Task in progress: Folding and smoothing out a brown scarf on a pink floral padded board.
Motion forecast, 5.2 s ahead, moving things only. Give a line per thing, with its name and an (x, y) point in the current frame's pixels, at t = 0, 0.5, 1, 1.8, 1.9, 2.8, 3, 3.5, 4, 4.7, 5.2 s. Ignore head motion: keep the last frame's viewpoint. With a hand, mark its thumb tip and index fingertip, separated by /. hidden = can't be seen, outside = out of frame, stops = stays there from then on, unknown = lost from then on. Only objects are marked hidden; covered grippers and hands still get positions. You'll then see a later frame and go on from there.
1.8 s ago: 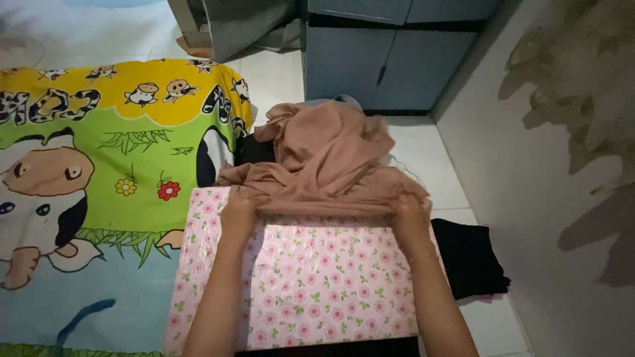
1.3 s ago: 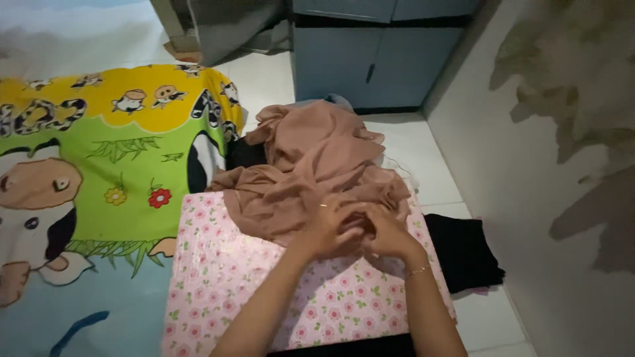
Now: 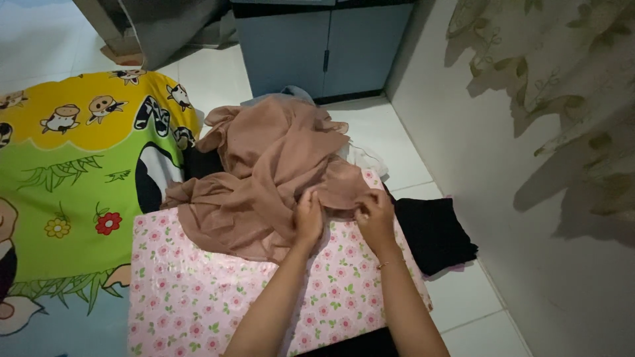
brown scarf: (274, 180) (273, 181) (275, 183) (273, 179) (273, 179) (273, 175) (273, 175) (274, 175) (272, 179) (291, 181) (285, 181)
left hand: (318, 193)/(323, 188) (268, 205)/(281, 198) (348, 187)/(352, 172) (323, 190)/(326, 191) (319, 190)/(322, 193) (324, 203)/(321, 172) (331, 221)/(328, 183) (296, 186)/(299, 188) (327, 204)/(326, 194) (249, 213)/(231, 193) (286, 228)/(275, 212)
right hand: (358, 209)/(359, 200) (382, 196)/(385, 204) (364, 174)/(361, 166) (341, 195)/(342, 187) (343, 196)/(343, 177) (328, 203)/(328, 200) (327, 203)/(329, 197) (341, 196)/(339, 190) (348, 180)/(351, 168) (263, 208)/(250, 197) (286, 214)/(279, 206)

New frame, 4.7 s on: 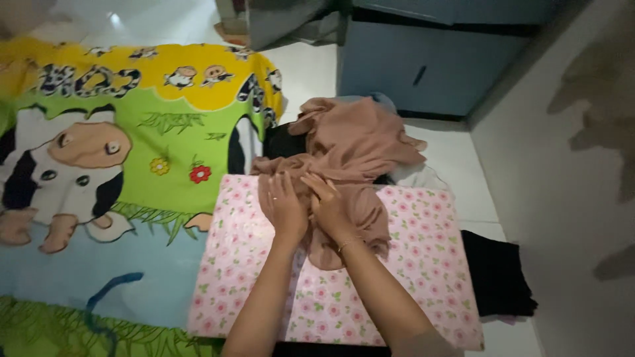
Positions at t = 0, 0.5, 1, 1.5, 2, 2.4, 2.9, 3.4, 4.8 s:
brown scarf: (345, 171) (338, 170) (332, 173) (334, 176) (331, 173) stops
left hand: (298, 193)/(285, 171) (330, 215)/(322, 197) (327, 200)/(326, 199) (288, 200)/(278, 192) (284, 196)/(262, 178) (294, 202)/(278, 176) (290, 202)/(278, 176) (279, 194)/(277, 181) (276, 192)/(262, 181)
right hand: (315, 191)/(305, 177) (334, 201)/(328, 192) (354, 192)/(344, 194) (298, 202)/(294, 195) (301, 197)/(298, 191) (309, 198)/(309, 190) (302, 203)/(312, 196) (290, 214)/(289, 210) (291, 218)/(287, 213)

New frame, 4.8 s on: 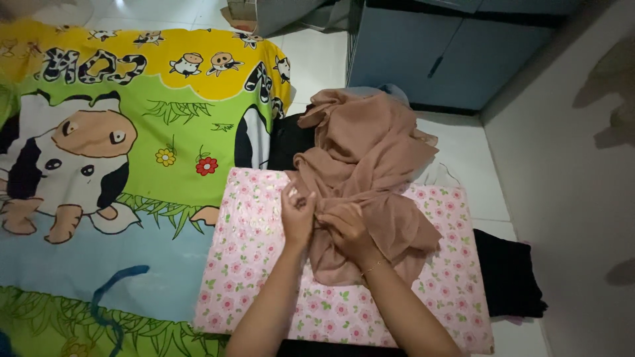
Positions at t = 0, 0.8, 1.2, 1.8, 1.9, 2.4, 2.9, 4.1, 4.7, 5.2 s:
brown scarf: (367, 180) (363, 184) (360, 180) (364, 179) (362, 179) (363, 181) (384, 184) (379, 184) stops
left hand: (310, 193)/(297, 181) (270, 188)/(244, 177) (269, 186)/(255, 181) (292, 193)/(291, 188) (281, 194)/(278, 184) (268, 199)/(271, 182) (288, 188)/(291, 181) (343, 196)/(339, 194) (338, 197)/(338, 198) (308, 187)/(311, 189)
right hand: (325, 223)/(322, 217) (340, 216)/(336, 210) (369, 202)/(371, 194) (317, 199)/(319, 194) (313, 204)/(316, 197) (340, 201)/(342, 196) (404, 195)/(406, 193) (352, 199)/(352, 196) (346, 206)/(351, 200) (355, 206)/(356, 200)

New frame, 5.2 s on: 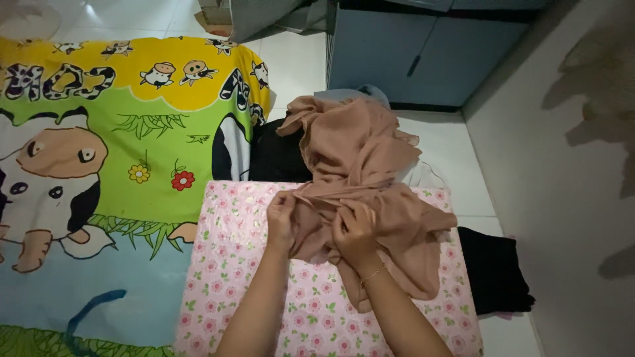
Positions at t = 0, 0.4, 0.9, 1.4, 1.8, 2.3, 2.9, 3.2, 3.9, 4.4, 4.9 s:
brown scarf: (361, 190) (347, 190) (346, 187) (345, 189) (356, 191) (351, 191) (357, 192) stops
left hand: (291, 196)/(294, 198) (243, 189)/(250, 187) (230, 195)/(236, 197) (223, 191)/(224, 191) (262, 188)/(265, 190) (233, 186)/(237, 187) (266, 184)/(269, 187) (279, 189)/(283, 191) (244, 190)/(247, 193) (247, 188)/(252, 190) (263, 191)/(259, 181)
right hand: (339, 214)/(339, 207) (375, 208)/(372, 199) (409, 199)/(422, 186) (440, 207)/(445, 204) (327, 222)/(327, 213) (361, 216)/(358, 212) (371, 243)/(377, 224) (328, 224)/(329, 214) (325, 238)/(317, 228) (309, 248)/(313, 233) (350, 216)/(351, 209)

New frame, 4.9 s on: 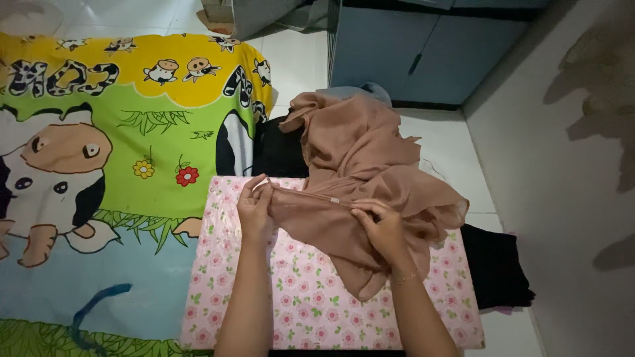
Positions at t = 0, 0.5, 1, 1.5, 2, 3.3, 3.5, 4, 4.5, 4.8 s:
left hand: (268, 187)/(264, 177) (277, 188)/(277, 177) (359, 211)/(363, 195) (352, 208)/(354, 204) (319, 185)/(320, 185) (285, 185)/(284, 187) (298, 197)/(299, 195) (341, 181)/(338, 185) (349, 202)/(349, 196) (347, 199)/(344, 196)
right hand: (354, 211)/(355, 205) (363, 208)/(363, 204) (359, 209)/(365, 204) (362, 210)/(369, 202) (367, 215)/(366, 209) (406, 218)/(406, 212) (402, 209)/(400, 209) (388, 192)/(391, 187) (356, 206)/(357, 202) (359, 211)/(360, 200)

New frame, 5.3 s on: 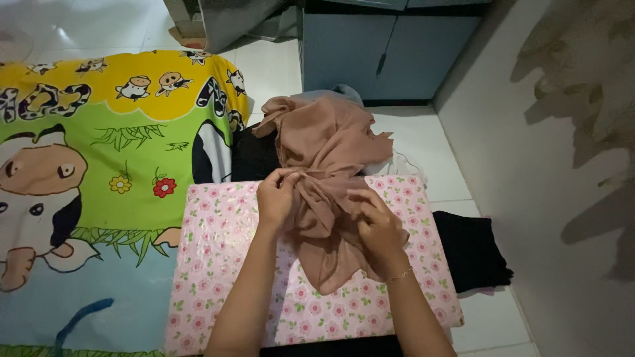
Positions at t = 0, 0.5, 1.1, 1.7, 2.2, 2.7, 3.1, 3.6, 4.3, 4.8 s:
left hand: (296, 174)/(297, 173) (287, 168)/(290, 167) (267, 165)/(268, 164) (284, 178)/(288, 180) (314, 182)/(315, 184) (321, 194)/(323, 189) (309, 180)/(307, 178) (299, 172)/(298, 174) (295, 171)/(293, 171) (290, 168)/(289, 169)
right hand: (363, 217)/(354, 206) (334, 218)/(336, 207) (347, 218)/(361, 218) (381, 178)/(387, 175) (321, 187)/(327, 178) (337, 197)/(337, 191) (357, 207)/(349, 202) (334, 215)/(347, 203) (367, 204)/(361, 197) (322, 225)/(332, 208)

